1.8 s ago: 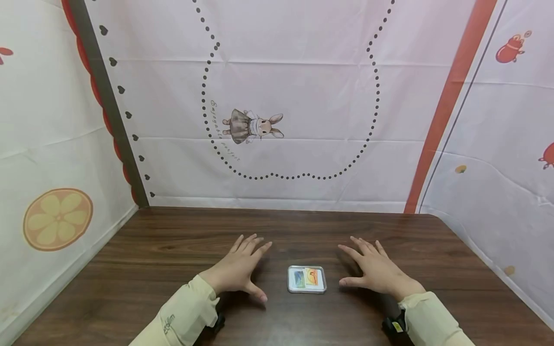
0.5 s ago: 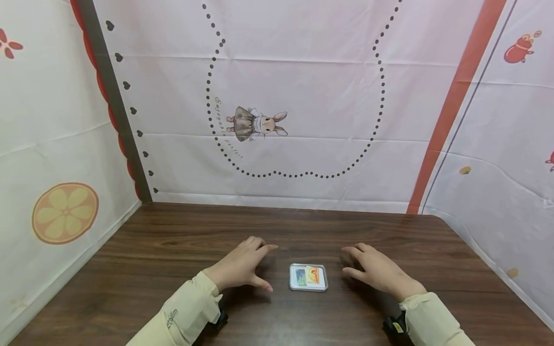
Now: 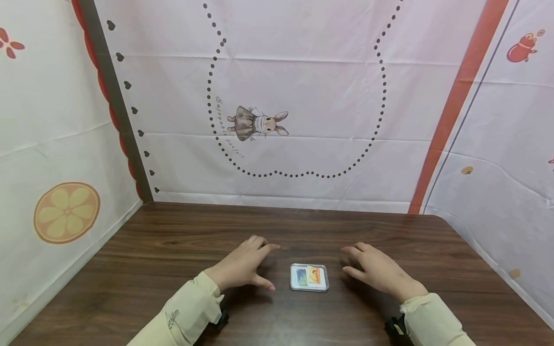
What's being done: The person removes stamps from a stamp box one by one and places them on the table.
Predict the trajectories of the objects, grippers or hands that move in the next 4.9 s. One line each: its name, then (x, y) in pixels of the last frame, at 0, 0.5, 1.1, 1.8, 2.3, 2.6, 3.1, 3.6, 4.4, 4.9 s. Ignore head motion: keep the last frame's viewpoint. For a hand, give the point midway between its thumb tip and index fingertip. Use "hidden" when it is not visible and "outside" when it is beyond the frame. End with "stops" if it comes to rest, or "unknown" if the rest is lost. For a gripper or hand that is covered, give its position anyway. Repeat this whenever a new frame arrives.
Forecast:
left hand: (274, 269) (276, 269) (277, 267) (279, 267) (279, 267) (279, 266) (280, 268) (280, 269) (280, 271) (286, 272)
right hand: (341, 261) (339, 261) (337, 261) (332, 261) (330, 261) (329, 261) (327, 262) (325, 264) (321, 267) (320, 268)

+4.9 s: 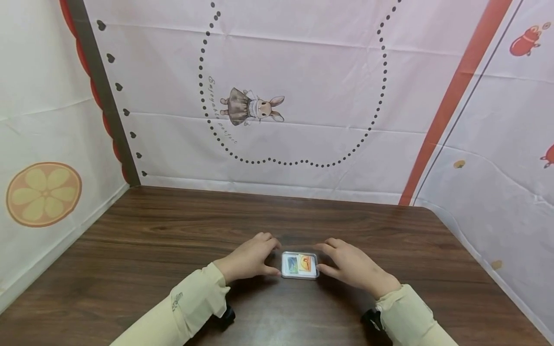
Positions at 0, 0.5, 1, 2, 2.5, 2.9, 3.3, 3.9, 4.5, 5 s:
right hand: (313, 259) (312, 259) (310, 260) (306, 265) stops

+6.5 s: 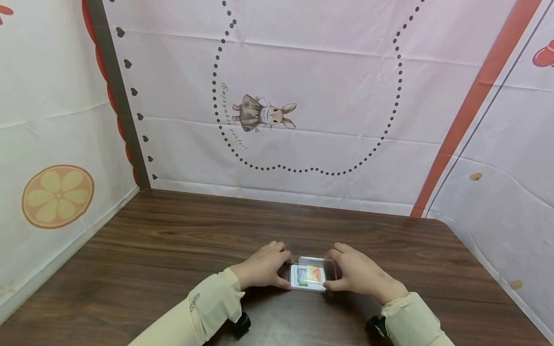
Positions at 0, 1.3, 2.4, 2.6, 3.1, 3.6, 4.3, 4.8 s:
clear plastic box lid: (317, 270) (322, 267) (326, 265) (327, 265) (329, 264) (333, 263) (336, 262) (340, 262)
right hand: (322, 274) (326, 272) (330, 270) (332, 269) (335, 268) (338, 267) (341, 267) (343, 267)

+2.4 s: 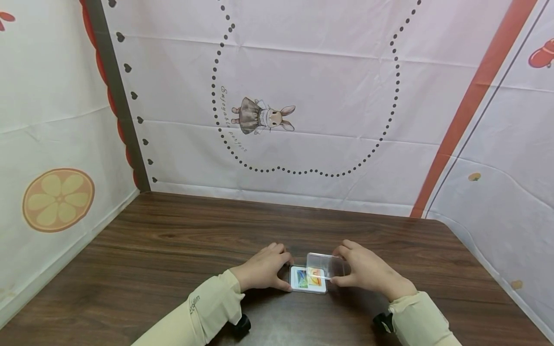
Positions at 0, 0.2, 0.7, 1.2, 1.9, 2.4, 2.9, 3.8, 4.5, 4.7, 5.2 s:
clear plastic box lid: (325, 266) (327, 266) (329, 265) (333, 264) (336, 263) (339, 263) (342, 263) (344, 265) stops
right hand: (330, 271) (332, 270) (335, 269) (338, 268) (340, 268) (343, 268) (346, 269) stops

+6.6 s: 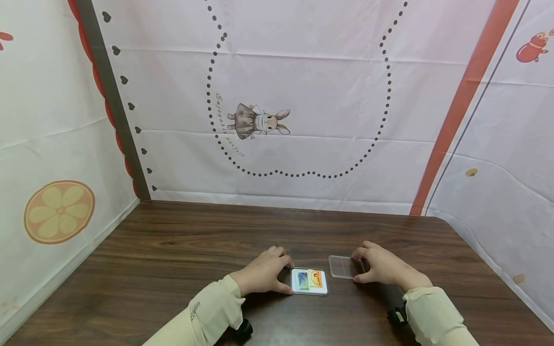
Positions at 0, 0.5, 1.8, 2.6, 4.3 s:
right hand: (350, 272) (350, 273) (348, 262) (344, 259) (338, 265)

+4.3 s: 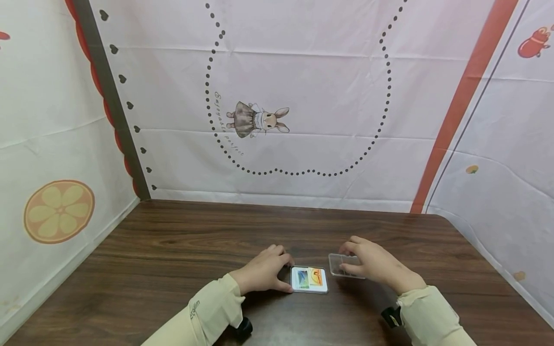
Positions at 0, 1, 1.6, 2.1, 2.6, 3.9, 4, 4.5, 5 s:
right hand: (338, 263) (331, 268) (328, 271) (325, 274) (322, 276) (316, 279) stops

